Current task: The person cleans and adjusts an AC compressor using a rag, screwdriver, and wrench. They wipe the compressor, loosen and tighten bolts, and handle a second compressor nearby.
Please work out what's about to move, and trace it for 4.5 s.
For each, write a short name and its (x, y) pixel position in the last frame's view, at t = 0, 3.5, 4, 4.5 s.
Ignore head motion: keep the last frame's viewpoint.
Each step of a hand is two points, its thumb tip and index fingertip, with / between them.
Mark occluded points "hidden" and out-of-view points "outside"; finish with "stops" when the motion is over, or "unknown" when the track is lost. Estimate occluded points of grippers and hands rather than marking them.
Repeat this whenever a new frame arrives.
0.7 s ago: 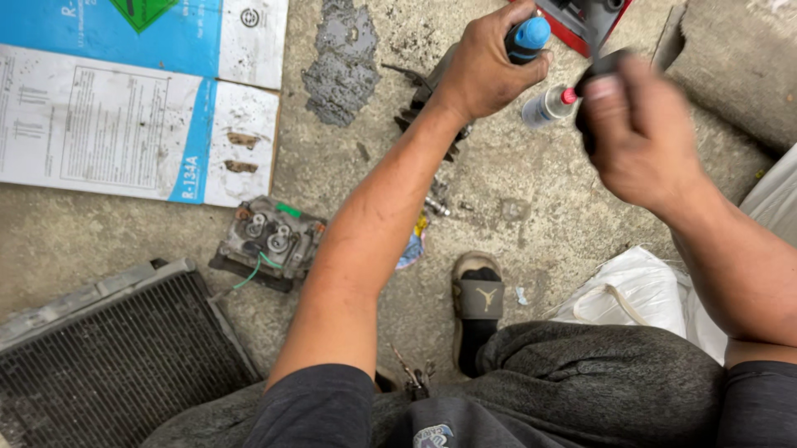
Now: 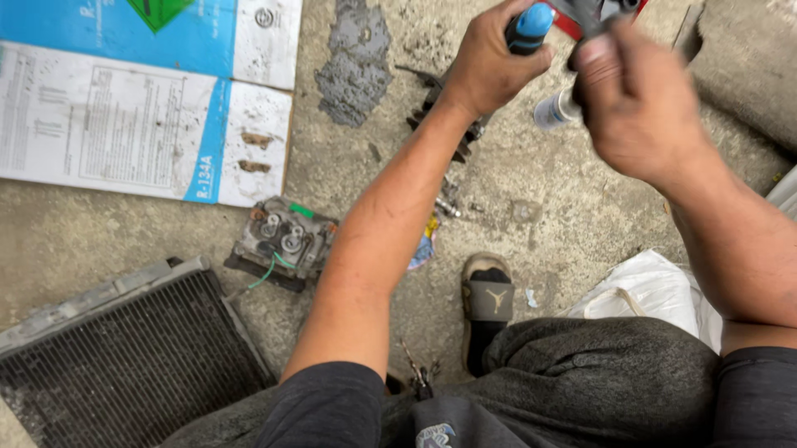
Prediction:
blue and black screwdriver: (529, 29) (461, 76) (468, 74) hidden
black ratchet wrench: (588, 44) (619, 193) stops
dark AC compressor: (445, 106) (445, 106) (445, 106) (470, 95)
left hand: (550, 49)/(542, 28) (483, 88)/(472, 74) (480, 85)/(470, 81) (471, 87)/(464, 63)

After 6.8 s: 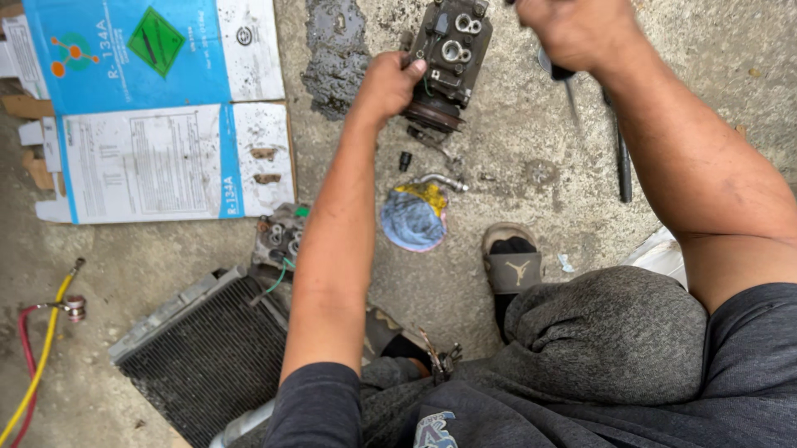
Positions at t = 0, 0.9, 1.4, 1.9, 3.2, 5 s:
blue and black screwdriver: hidden (526, 126) (529, 126) (525, 126) hidden (611, 135)
dark AC compressor: (446, 62) (448, 57) (449, 59) (452, 61) (454, 57) (446, 104)
left hand: (430, 58)/(422, 68) (430, 63)/(436, 68) (436, 75)/(431, 76) (438, 60)/(439, 72) (444, 62)/(447, 74) (437, 76)/(416, 71)

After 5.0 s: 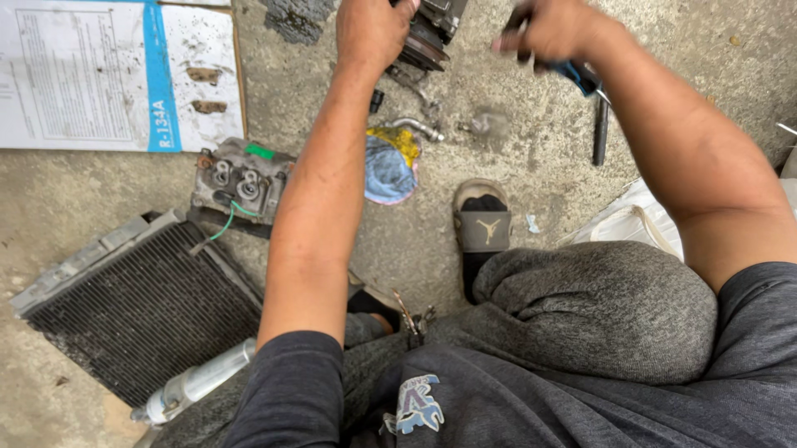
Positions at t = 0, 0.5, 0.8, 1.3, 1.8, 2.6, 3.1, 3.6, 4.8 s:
blue and black screwdriver: (594, 87) (602, 76) (609, 67) (533, 32) (525, 134) hidden hidden hidden hidden
dark AC compressor: (430, 22) outside outside outside stops
left hand: outside (420, 5)/outside outside outside outside (192, 172)/(184, 172) (166, 301)/(152, 297) (211, 345)/(205, 326) outside
right hand: (493, 56)/(513, 36) (527, 105)/(555, 78) (547, 28)/outside (587, 5)/(577, 17) (514, 83)/(532, 72) (246, 133)/(243, 116) (202, 219)/(186, 199) (224, 188)/(199, 157) (133, 367)/(110, 338)

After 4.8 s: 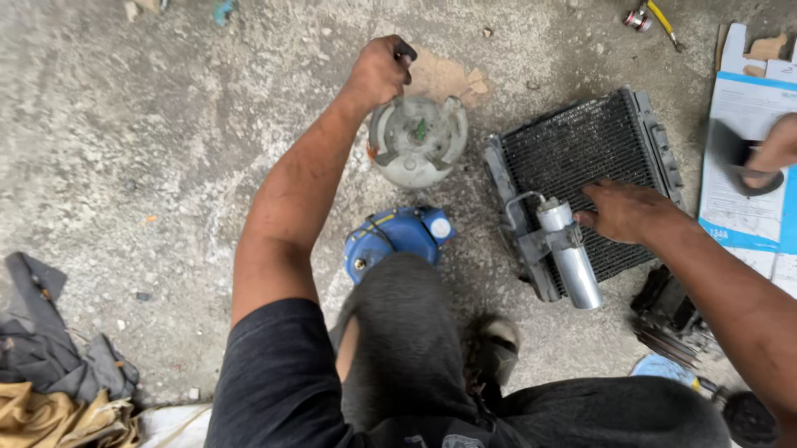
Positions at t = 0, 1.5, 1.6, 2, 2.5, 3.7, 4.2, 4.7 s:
navy blue backpack: hidden hidden hidden outside (179, 19) (313, 49) (334, 95) (334, 97)
right hand: (577, 217)/(588, 190) (552, 91)/(565, 91) (590, 136)/(603, 138) (566, 146)/(578, 140) (266, 71)/(284, 48) (290, 79)/(285, 71) (281, 34)/(285, 25) (279, 33)/(282, 20)

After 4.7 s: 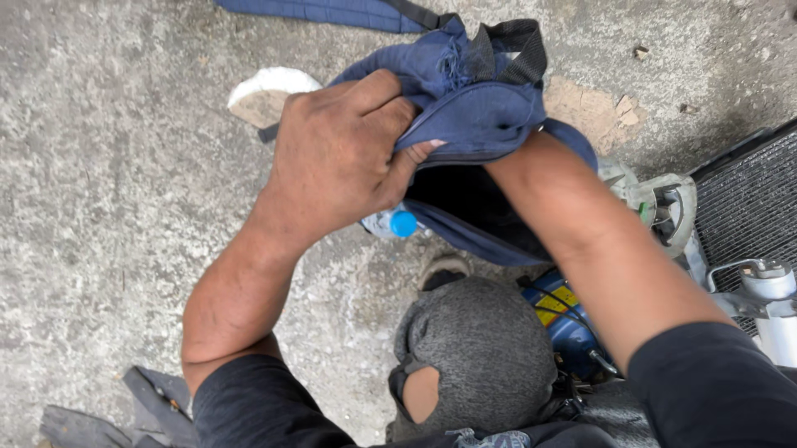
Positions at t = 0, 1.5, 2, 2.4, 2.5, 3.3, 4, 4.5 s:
blue and black screwdriver: hidden (676, 154) outside outside outside outside outside outside
dark AC compressor: hidden hidden hidden outside outside outside outside (788, 378)
navy blue backpack: (461, 143) hidden (316, 54) (316, 54) (316, 54) hidden hidden hidden
right hand: (424, 91)/(418, 69) outside/(790, 254) outside unknown

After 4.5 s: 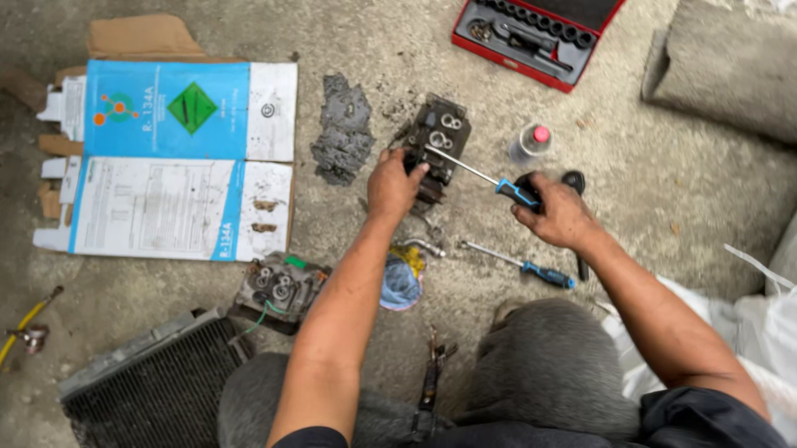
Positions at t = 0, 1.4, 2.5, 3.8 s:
blue and black screwdriver: (498, 185) (488, 170) stops
dark AC compressor: (435, 143) (479, 118) stops
left hand: (427, 167)/(407, 154) (443, 143)/(436, 134) (438, 142)/(431, 135) (437, 144)/(430, 139)
right hand: (517, 211)/(527, 189) (509, 192)/(514, 173) (511, 185)/(507, 165) (508, 192)/(516, 176)

